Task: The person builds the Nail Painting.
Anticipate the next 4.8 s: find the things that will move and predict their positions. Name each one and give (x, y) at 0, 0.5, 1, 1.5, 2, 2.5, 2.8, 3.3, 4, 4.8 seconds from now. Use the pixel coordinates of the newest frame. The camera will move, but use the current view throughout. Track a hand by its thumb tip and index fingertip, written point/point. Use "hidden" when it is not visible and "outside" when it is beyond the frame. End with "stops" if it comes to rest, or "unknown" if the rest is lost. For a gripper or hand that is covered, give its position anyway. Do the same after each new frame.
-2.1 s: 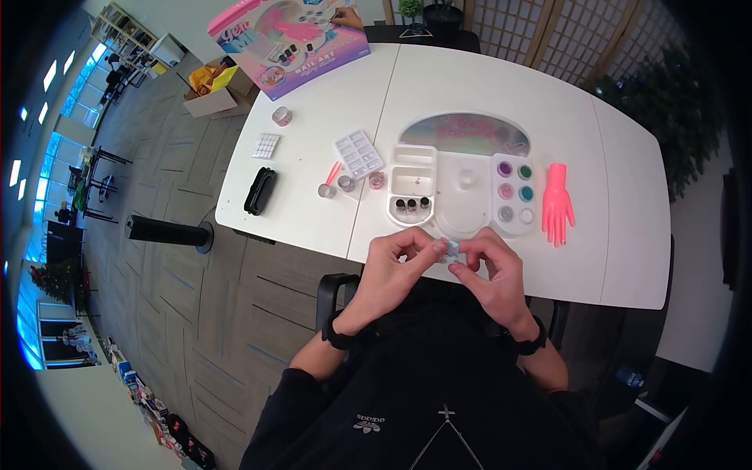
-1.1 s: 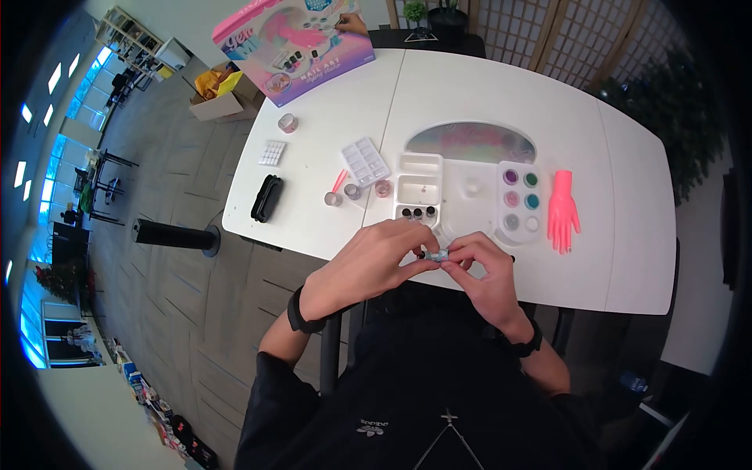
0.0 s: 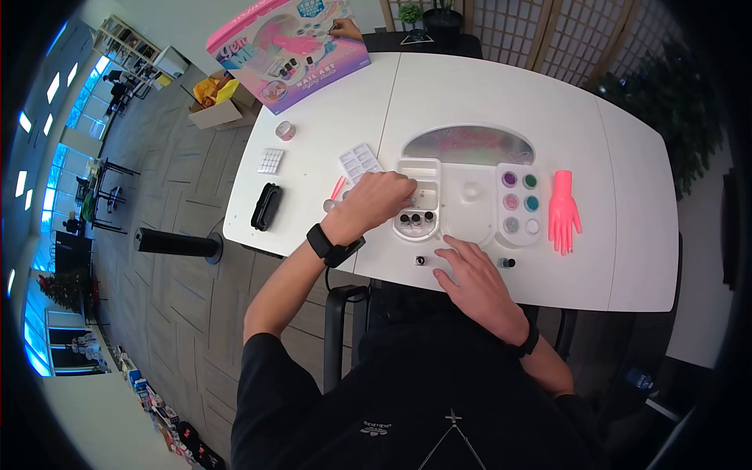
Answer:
small bag of pink fake nails: hidden hidden hidden hidden hidden (380, 193) (382, 193) (434, 249) (453, 262) (468, 257)
left hand: (407, 203)/(400, 197) (406, 198)/(403, 196) (393, 196)/(404, 195) (379, 190)/(400, 188) (384, 195)/(404, 192) (374, 201)/(378, 196) (378, 200)/(380, 196) (430, 259)/(426, 250) (448, 238)/(443, 260) (457, 268)/(451, 271)
right hand: (437, 272)/(442, 253) (439, 272)/(442, 252) (439, 271)/(443, 247) (441, 268)/(443, 245) (442, 268)/(444, 243) (444, 267)/(446, 243) (446, 267)/(447, 243) (437, 277)/(443, 246) (449, 267)/(458, 248) (470, 269)/(489, 242)

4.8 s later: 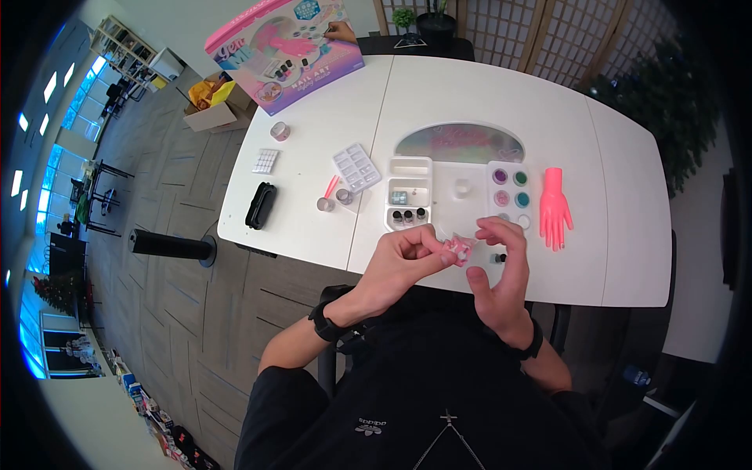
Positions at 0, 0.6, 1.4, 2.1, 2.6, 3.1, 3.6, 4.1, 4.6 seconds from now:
left hand: (449, 260)/(443, 263) (451, 268)/(445, 266) (448, 274)/(452, 259) (440, 240)/(444, 242) (443, 251)/(446, 251) (448, 257)/(444, 258) (443, 258)/(444, 254) (438, 248)/(440, 249) (439, 253)/(439, 249)
right hand: (461, 259)/(479, 233) (449, 267)/(456, 252) (465, 248)/(453, 251) (451, 269)/(448, 252) (454, 255)/(453, 238) (454, 258)/(451, 237) (456, 256)/(454, 233) (454, 257)/(457, 247) (457, 255)/(452, 244)

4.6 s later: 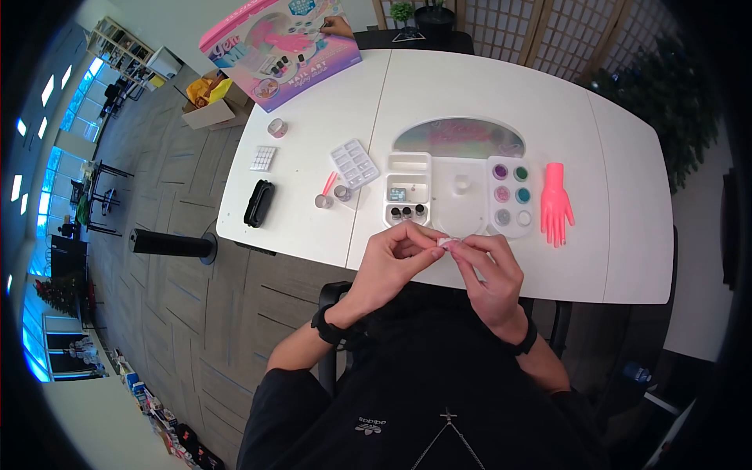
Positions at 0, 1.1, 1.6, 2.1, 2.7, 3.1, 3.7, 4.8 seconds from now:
small bag of pink fake nails: (447, 243) (399, 184) stops
small bag of white fake nails: (323, 201) (323, 201) (323, 201) (323, 201) (323, 201) (323, 201) (320, 193) (439, 258)
left hand: (438, 252)/(437, 247) (396, 186)/(398, 180) (396, 184)/(395, 182) (399, 187)/(403, 182) (386, 176)/(387, 173) (321, 196)/(323, 187) (320, 207)/(318, 201) (435, 245)/(430, 267)
right hand: (456, 254)/(451, 243) (441, 251)/(442, 221) (442, 251)/(444, 223) (443, 253)/(445, 226) (444, 253)/(446, 225) (444, 253)/(446, 226) (445, 253)/(446, 228) (436, 270)/(441, 240)

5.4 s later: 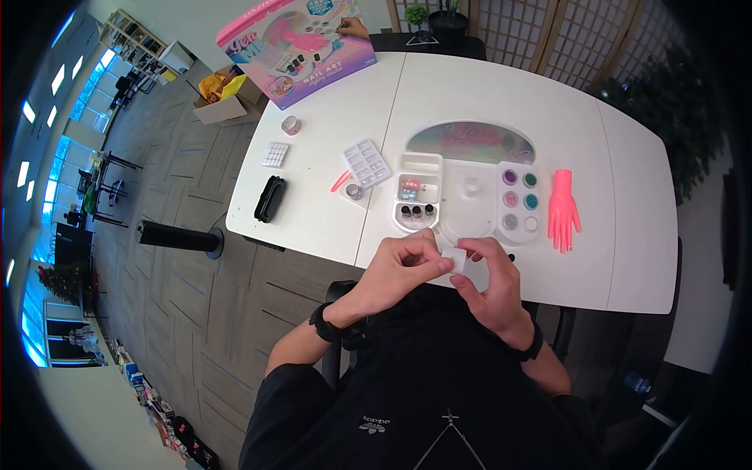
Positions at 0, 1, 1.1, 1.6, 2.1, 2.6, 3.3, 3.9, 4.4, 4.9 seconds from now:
small bag of white fake nails: (454, 260) (456, 268) (455, 267) (456, 261) (459, 261) (455, 249) (421, 184) hidden hidden hidden
left hand: (448, 263)/(441, 275) (448, 290)/(448, 275) (450, 284)/(445, 275) (451, 261)/(445, 271) (450, 272)/(446, 271) (445, 258)/(445, 243) (420, 189)/(416, 183) (424, 194)/(418, 192) (424, 188)/(417, 189) (425, 187)/(415, 191)
right hand: (446, 277)/(457, 249) (460, 260)/(457, 269) (461, 260)/(455, 269) (454, 271)/(459, 254) (459, 268)/(463, 253) (460, 256)/(461, 241) (444, 263)/(452, 228) stops

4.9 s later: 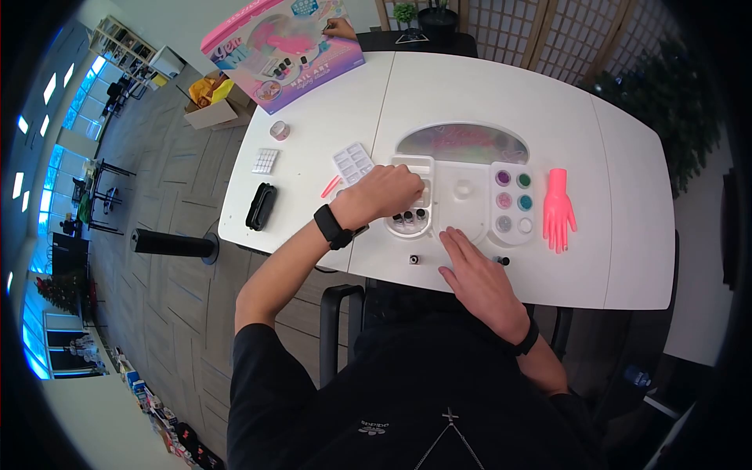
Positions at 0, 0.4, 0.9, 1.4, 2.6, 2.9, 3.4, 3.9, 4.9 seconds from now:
small bag of purple fake nails: (343, 197) (343, 197) (343, 197) (343, 197) (343, 197) (342, 199) (380, 222) (445, 276) (445, 278)
left hand: (416, 191)/(406, 195) (417, 189)/(406, 191) (415, 192)/(412, 193) (413, 196)/(412, 198) (347, 172)/(347, 170) (343, 207)/(342, 201) (380, 236)/(371, 231) (439, 289)/(434, 284) (440, 288)/(437, 284)

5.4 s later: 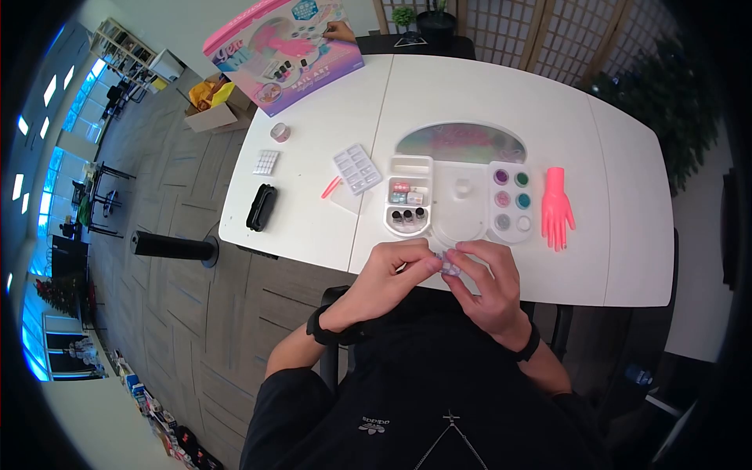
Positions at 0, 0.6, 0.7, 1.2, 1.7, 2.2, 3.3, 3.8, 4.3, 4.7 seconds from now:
small bag of purple fake nails: (449, 266) (447, 272) (447, 272) (446, 254) (451, 249) (443, 250) (419, 185) stops
left hand: (440, 267)/(439, 270) (440, 298)/(446, 278) (439, 297)/(449, 278) (436, 261)/(440, 257) (440, 258)/(444, 257) (431, 256)/(434, 240) (414, 191)/(411, 186) (415, 192)/(412, 187) (390, 181)/(393, 173) (337, 218)/(343, 198)
right hand: (445, 273)/(450, 254) (452, 273)/(442, 276) (454, 270)/(441, 281) (455, 267)/(462, 256) (454, 260)/(465, 257) (446, 259)/(456, 255) (439, 252)/(447, 227) stops

